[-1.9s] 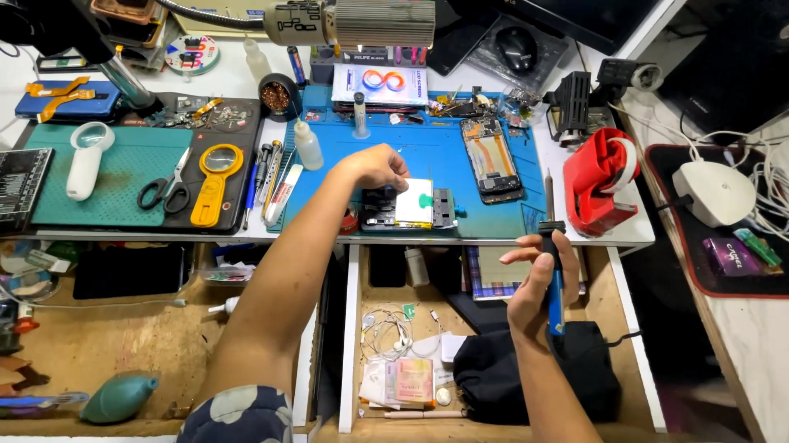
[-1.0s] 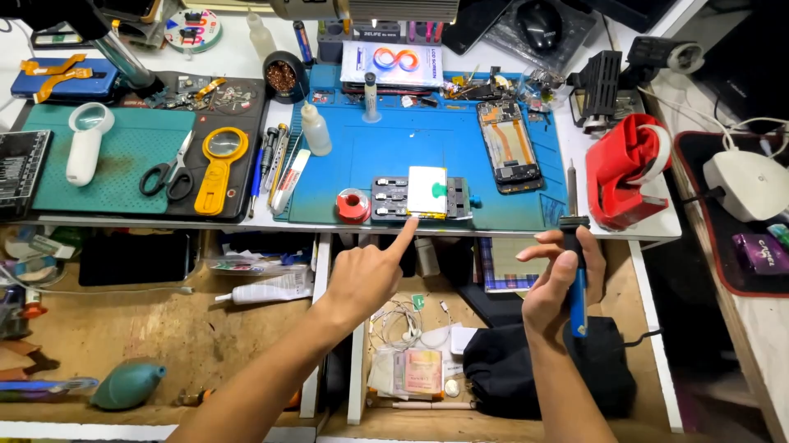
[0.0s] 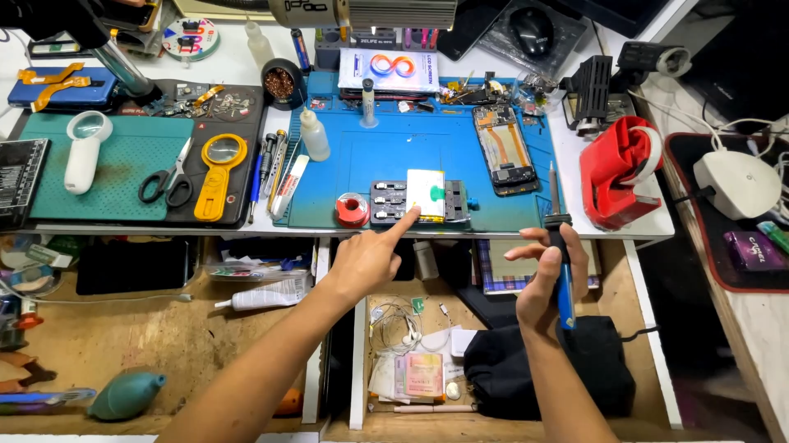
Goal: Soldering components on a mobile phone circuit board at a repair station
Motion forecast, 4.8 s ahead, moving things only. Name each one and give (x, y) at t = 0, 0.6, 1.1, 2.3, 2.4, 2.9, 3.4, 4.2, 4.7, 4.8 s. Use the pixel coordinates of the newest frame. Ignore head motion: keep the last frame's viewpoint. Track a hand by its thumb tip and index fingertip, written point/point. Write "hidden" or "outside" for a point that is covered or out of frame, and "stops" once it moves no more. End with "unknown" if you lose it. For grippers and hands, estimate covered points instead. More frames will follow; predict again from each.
left hand: (394, 257)/(415, 210) (407, 278)/(418, 223) (435, 204)/(446, 187) (422, 204)/(421, 204) (422, 203)/(422, 202) (423, 199)/(422, 197) (424, 207)/(424, 203) (443, 192)/(443, 193) (434, 209)/(430, 147) (429, 189)/(433, 142)

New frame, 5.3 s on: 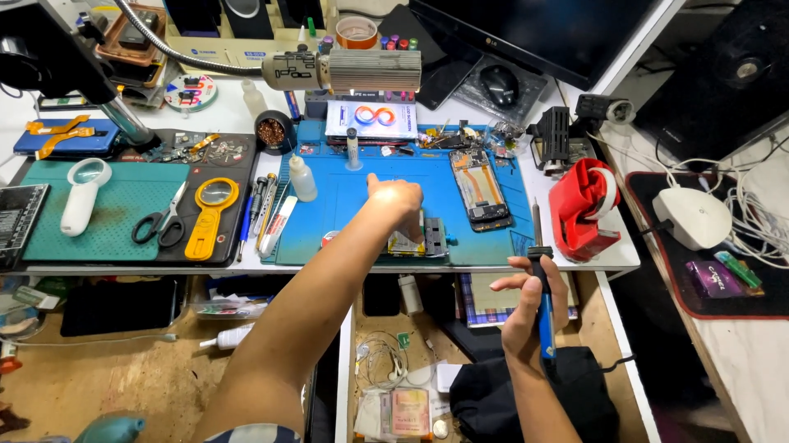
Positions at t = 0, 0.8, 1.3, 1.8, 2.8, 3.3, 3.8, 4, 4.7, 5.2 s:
blue and black soldering iron: (542, 284) (545, 285) (547, 286) (543, 281) (543, 279) (573, 294) (542, 280) (532, 288) (529, 281) (530, 278)
left hand: (426, 243)/(409, 212) (419, 238)/(412, 215) (416, 229)/(416, 209) (421, 272)/(425, 252) unknown
right hand: (536, 284)/(547, 258) (537, 285)/(548, 257) (541, 281)/(551, 253) (538, 280)/(558, 252) (536, 282)/(553, 263) (553, 300)/(562, 290) (532, 277)/(544, 269) (526, 279)/(543, 260) (532, 271)/(525, 264) (529, 268)/(528, 260)

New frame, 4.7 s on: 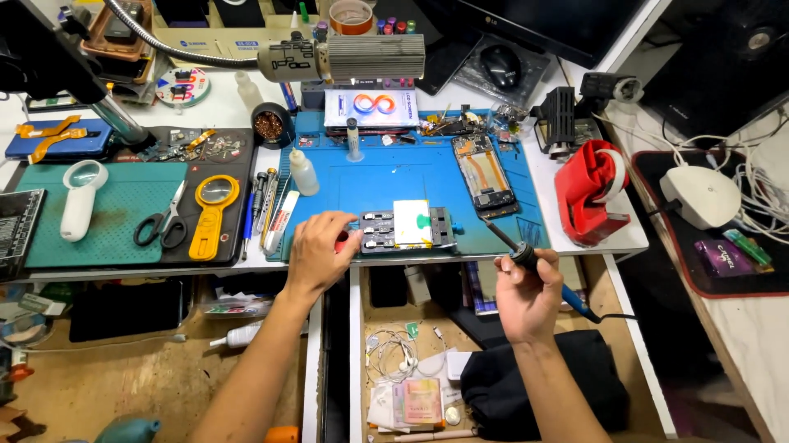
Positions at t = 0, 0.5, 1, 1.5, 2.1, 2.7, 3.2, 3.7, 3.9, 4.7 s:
blue and black soldering iron: (542, 272) (544, 269) (544, 267) (545, 268) (541, 269) (501, 281) (504, 282) (497, 277) (499, 278) (506, 279)
red spool of solder wire: (341, 241) (349, 241) (318, 239) (341, 264) (331, 259) (335, 273) (346, 279) (346, 283) (338, 280) (350, 236)
left hand: (359, 234)/(356, 220) (358, 236)/(352, 224) (332, 222)/(325, 227) (331, 233)/(340, 236) (323, 227)/(331, 227) (359, 257)/(355, 262) (353, 266)/(356, 251) (352, 268)/(358, 261) (345, 262)/(351, 259) (372, 229)/(376, 226)
right hand: (545, 262)/(538, 254) (543, 258)/(541, 250) (541, 257)/(541, 254) (541, 257)/(540, 256) (535, 258)/(535, 257) (491, 275)/(494, 271) stops

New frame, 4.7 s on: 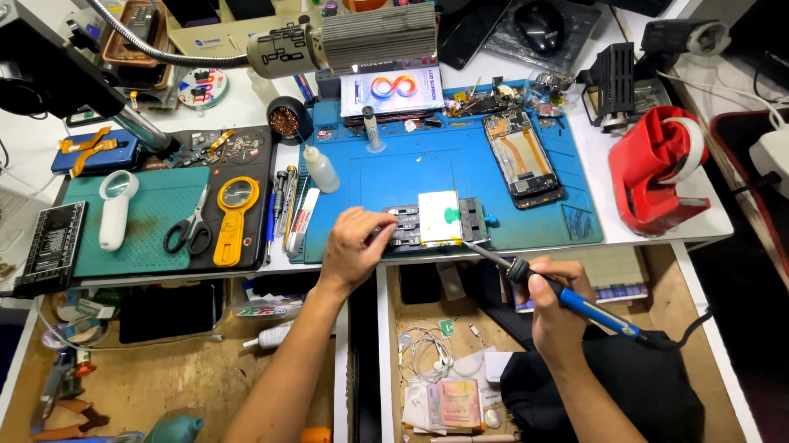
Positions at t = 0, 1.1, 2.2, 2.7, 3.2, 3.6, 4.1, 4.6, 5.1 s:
blue and black soldering iron: (546, 284) (529, 285) (531, 282) (535, 284) (533, 278) (533, 278) (534, 276) (536, 276) (543, 278)
red spool of solder wire: (371, 236) (356, 235) (362, 258) hidden hidden hidden (349, 230) (296, 232) (332, 246)
left hand: (395, 228)/(398, 225) (414, 250)/(407, 253) (400, 261)/(391, 242) (391, 243)/(387, 243) (388, 221)/(387, 221) (367, 209)/(371, 205) (335, 196)/(339, 192) (294, 193)/(294, 188) (389, 228)/(399, 240)
right hand: (532, 275)/(536, 273) (517, 274)/(519, 271) (519, 275)/(523, 272) (524, 274)/(526, 271) (524, 269)/(525, 268) (525, 270)/(524, 269) (525, 268)/(525, 267) (528, 266)/(527, 267) (534, 264)/(536, 263)

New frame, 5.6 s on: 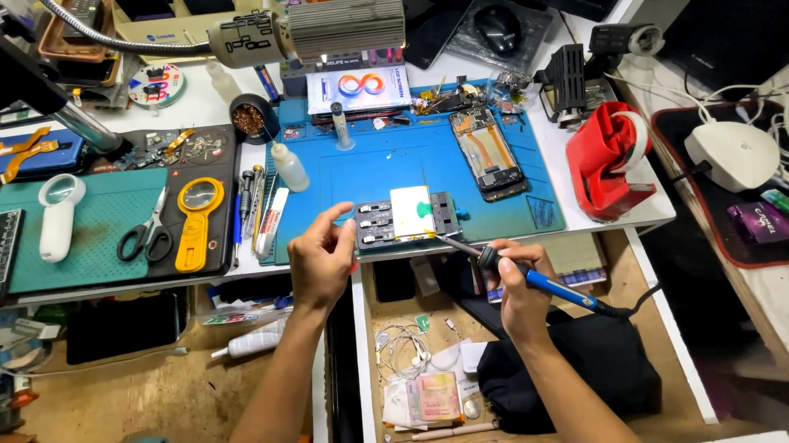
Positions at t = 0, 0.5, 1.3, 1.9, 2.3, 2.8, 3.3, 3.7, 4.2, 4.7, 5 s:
blue and black soldering iron: (514, 271) (514, 271) (514, 270) (512, 271) (515, 275) (538, 271) (607, 258) (664, 165) (573, 231) (387, 179) (369, 205)
red spool of solder wire: (350, 265) (337, 262) hidden hidden (366, 288) (366, 294) hidden hidden hidden hidden hidden
left hand: (350, 224)/(356, 214) (347, 217)/(348, 208) (386, 237)/(387, 239) (374, 235)/(375, 234) (373, 245)/(375, 246) (370, 251)/(373, 253) (473, 328)/(464, 333) (507, 388)/(499, 397) (511, 395)/(497, 394) (509, 404)/(510, 397) (482, 405)/(490, 405)
right hand: (503, 258)/(506, 257) (506, 260)/(507, 259) (505, 257)/(507, 256) (503, 257)/(505, 257) (504, 260)/(507, 261) (536, 254)/(532, 264) (597, 241)/(603, 240) (656, 143)/(656, 149) (559, 209)/(566, 216) (364, 169)/(375, 175) (350, 201)/(364, 199)

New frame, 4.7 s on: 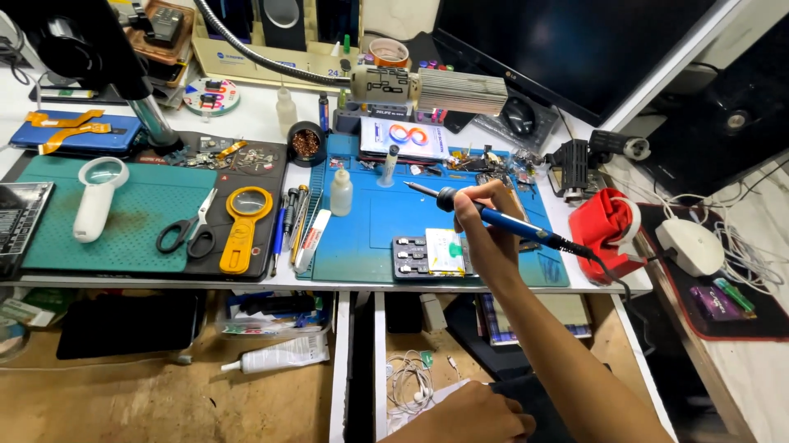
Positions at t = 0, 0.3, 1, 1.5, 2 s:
blue and black soldering iron: (475, 209) (457, 227) (527, 340) (542, 335) (545, 335)
left hand: (526, 436)/(522, 431) (501, 435)/(506, 436) (326, 189)/(329, 162) (332, 198)/(302, 155) (358, 177)/(340, 171)
right hand: (458, 197)/(462, 205) (444, 222)/(449, 223) (525, 319)/(519, 312) (537, 327)/(541, 319) (541, 326)/(542, 320)

